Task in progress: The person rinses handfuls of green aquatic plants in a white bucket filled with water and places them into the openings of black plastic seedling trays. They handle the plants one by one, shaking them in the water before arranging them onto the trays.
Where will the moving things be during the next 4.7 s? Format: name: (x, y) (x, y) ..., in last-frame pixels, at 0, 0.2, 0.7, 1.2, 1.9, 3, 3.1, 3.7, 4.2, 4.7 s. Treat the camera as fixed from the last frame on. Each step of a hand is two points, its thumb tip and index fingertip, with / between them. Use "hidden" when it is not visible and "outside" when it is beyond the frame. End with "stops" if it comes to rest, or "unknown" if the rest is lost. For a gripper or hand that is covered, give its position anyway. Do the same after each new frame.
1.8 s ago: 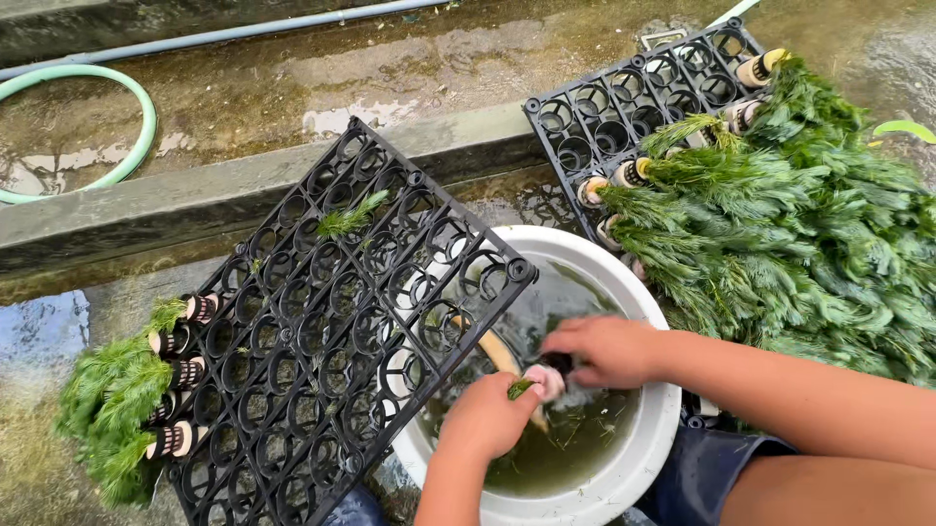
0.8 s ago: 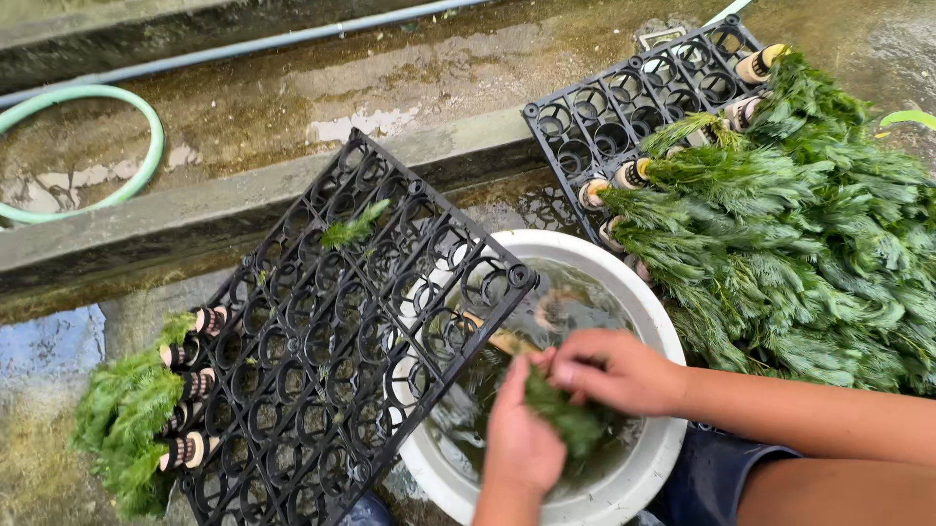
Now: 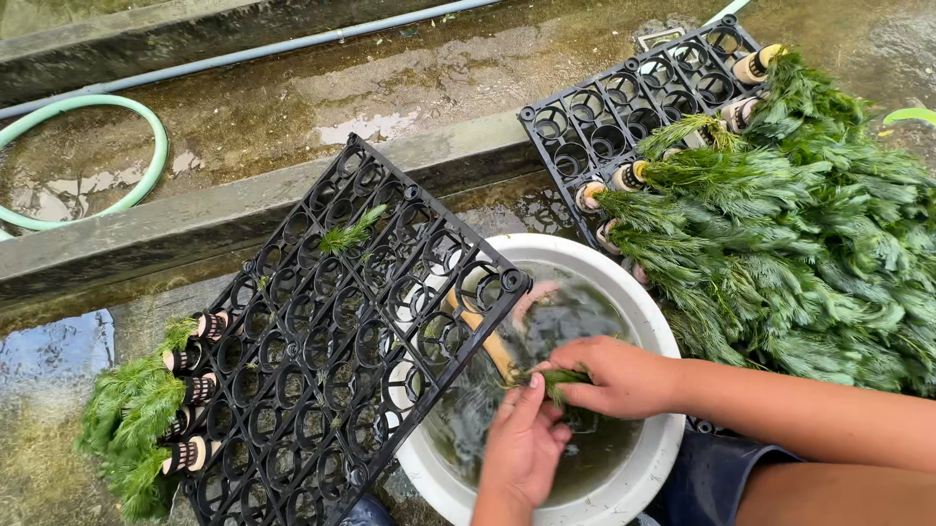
bunch of green aquatic plants: (560, 384) (558, 382) (571, 396) (566, 399) (571, 402) (560, 400) (562, 401) (564, 399) stops
left hand: (540, 378)/(532, 390) (521, 383)/(516, 367) (542, 376)/(520, 392) (535, 367)/(497, 370) (530, 379)/(532, 382) (530, 361)/(530, 374) (543, 376)/(542, 392) (539, 381)/(546, 389) (539, 383)/(539, 400) (519, 391)/(520, 404)
right hand: (552, 391)/(564, 390) (569, 397)/(571, 382) (591, 407)/(579, 393) (591, 404)/(567, 389) (594, 406)/(582, 394) (594, 406)/(589, 391) (595, 406)/(583, 394) (597, 399)/(584, 393) (596, 400)/(587, 389) (594, 398)/(593, 385)

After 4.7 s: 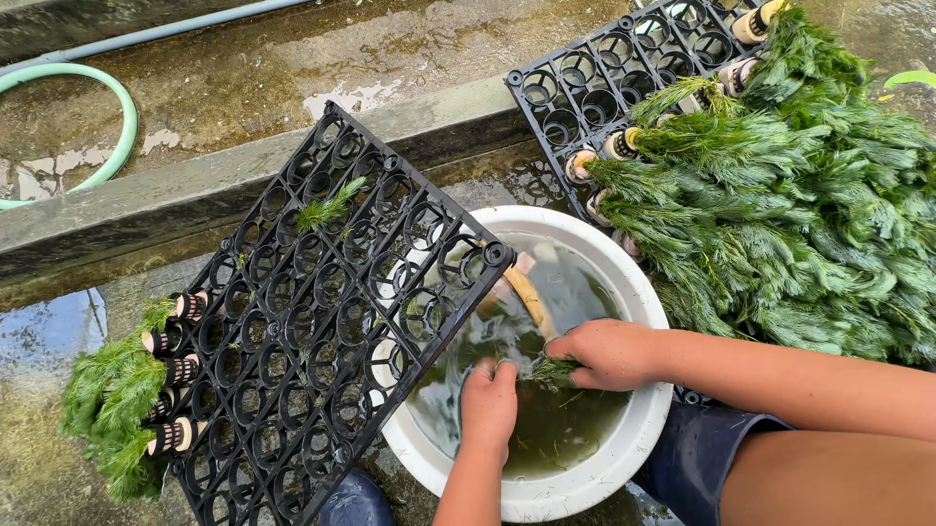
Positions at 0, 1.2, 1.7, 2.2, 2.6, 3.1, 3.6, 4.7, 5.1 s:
bunch of green aquatic plants: (550, 371) (546, 349) (553, 370) (559, 365) (538, 366) hidden hidden (548, 414) (550, 422)
left hand: (505, 370)/(506, 383) (477, 363)/(471, 342) (528, 331)/(553, 346) (535, 330)/(571, 328) (485, 341)/(481, 312) (526, 352)/(526, 339) (545, 376)/(553, 362) (511, 330)/(530, 311) (536, 344)/(560, 338)
right hand: (581, 376)/(580, 363) (548, 373)/(542, 371) (576, 381)/(535, 359) (576, 388)/(541, 351) (553, 386)/(533, 326) (585, 382)/(549, 344) (553, 336)/(544, 334) (554, 368)/(546, 374) (559, 362)/(575, 373)

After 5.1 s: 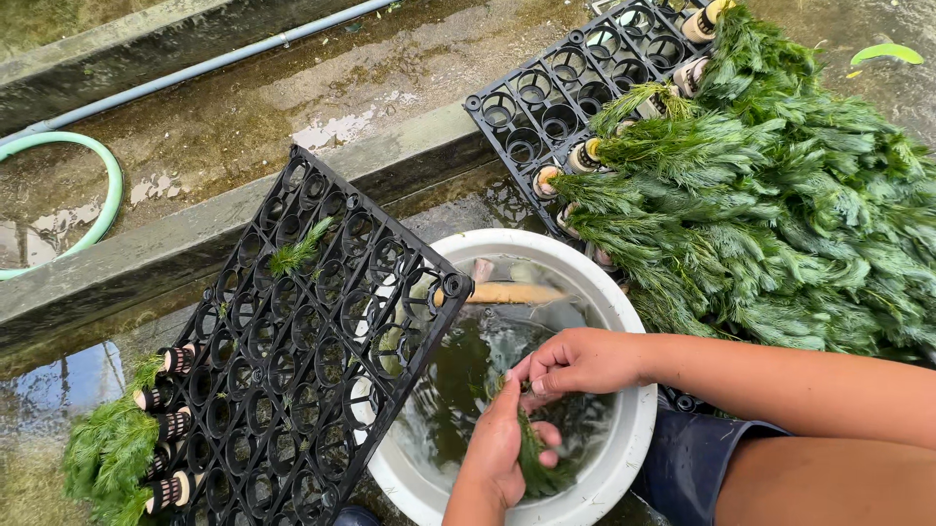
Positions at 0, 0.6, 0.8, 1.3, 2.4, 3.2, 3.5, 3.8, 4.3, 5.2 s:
bunch of green aquatic plants: (532, 450) (516, 451) (512, 452) (532, 437) (516, 383) (520, 392) (514, 393) (516, 394) (510, 392) (521, 385)
left hand: (511, 371)/(538, 361) (511, 379)/(530, 374) (474, 377)/(508, 366) (492, 372)/(519, 344) (455, 377)/(453, 387) (465, 377)/(475, 399) (459, 372)/(448, 385) (458, 376)/(470, 384) (429, 382)/(442, 389) (463, 389)/(467, 396)
right hand: (536, 387)/(552, 398) (533, 347)/(519, 327) (534, 387)/(573, 384) (541, 423)/(540, 422) (545, 390)/(546, 385) (560, 386)/(550, 371) (555, 389)/(547, 375) (557, 391)/(544, 380) (553, 391)/(544, 377) (553, 385)/(546, 374)

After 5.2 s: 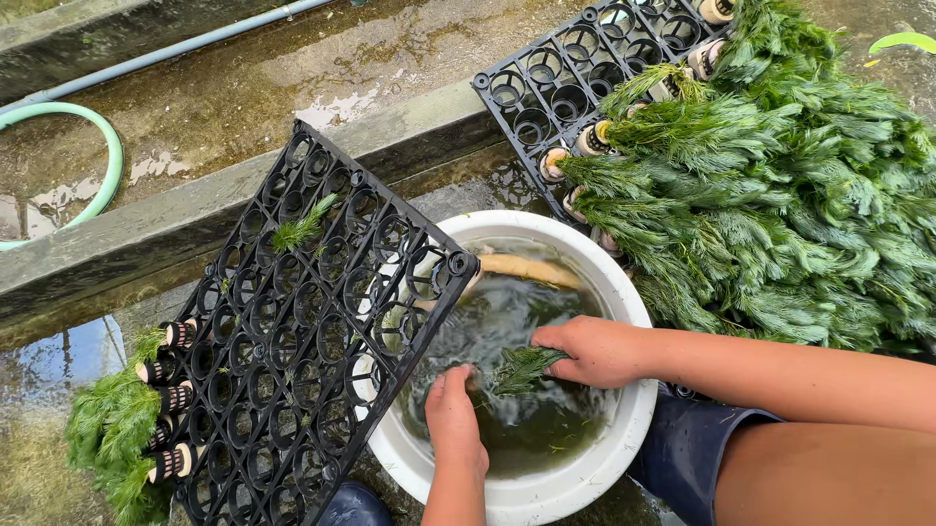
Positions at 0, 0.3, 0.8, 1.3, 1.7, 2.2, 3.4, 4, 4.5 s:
left hand: (466, 371)/(469, 378) (472, 363)/(458, 378) (480, 358)/(480, 366) (477, 366)/(472, 361) (472, 368)/(464, 363) (464, 365)/(454, 363) (475, 359)/(484, 368) (464, 366)/(472, 368) (437, 358)/(435, 377)

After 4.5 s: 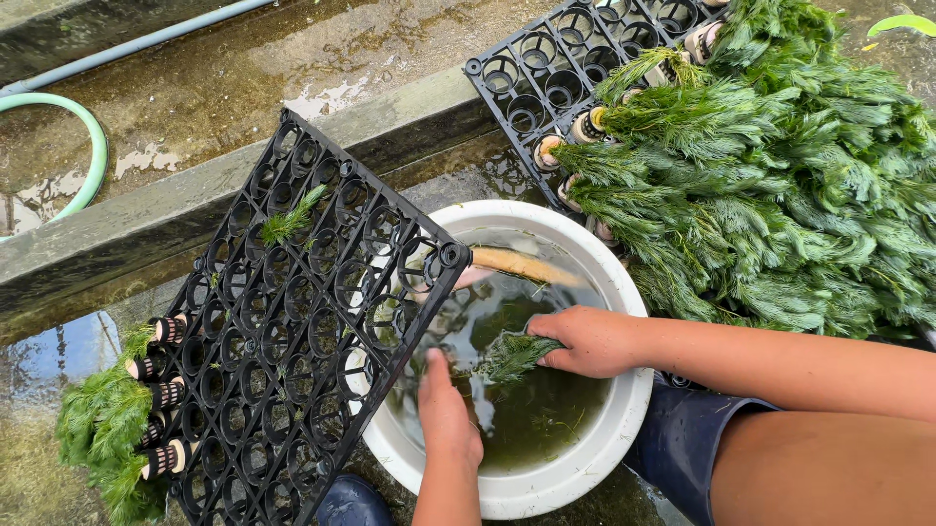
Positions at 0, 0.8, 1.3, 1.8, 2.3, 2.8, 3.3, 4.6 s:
bunch of green aquatic plants: (513, 355) (537, 377) (496, 477) outside outside outside outside (402, 473)
left hand: (432, 350)/(430, 368) (454, 423)/(451, 409) (432, 426)/(487, 432) (393, 458)/(487, 493) (418, 460)/(502, 524) (447, 456)/(513, 517) (441, 468)/(525, 481) (492, 428)/(480, 420)
right hand: (545, 361)/(546, 348) (572, 367)/(556, 338) (549, 502)/(530, 449) (539, 448)/(544, 455) (507, 479)/(499, 489) (544, 459)/(534, 462) (513, 434)/(523, 451) (515, 371)/(519, 374)

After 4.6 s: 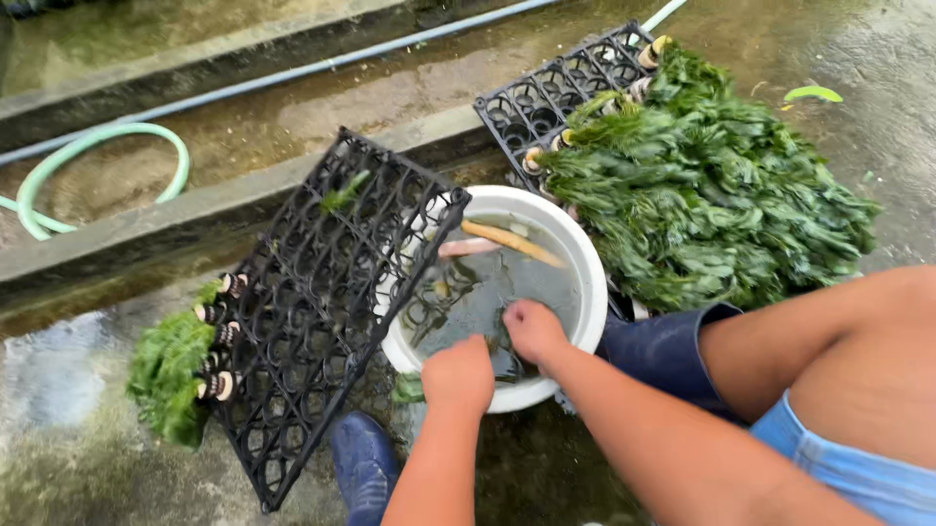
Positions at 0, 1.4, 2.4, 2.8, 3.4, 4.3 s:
left hand: (483, 354)/(474, 355) (467, 366)/(469, 364) (470, 361)/(469, 362) stops
right hand: (504, 317)/(507, 325) (499, 318)/(516, 331) (500, 307)/(506, 326) (495, 319)/(494, 334) (499, 311)/(503, 319) (484, 325)/(484, 331)

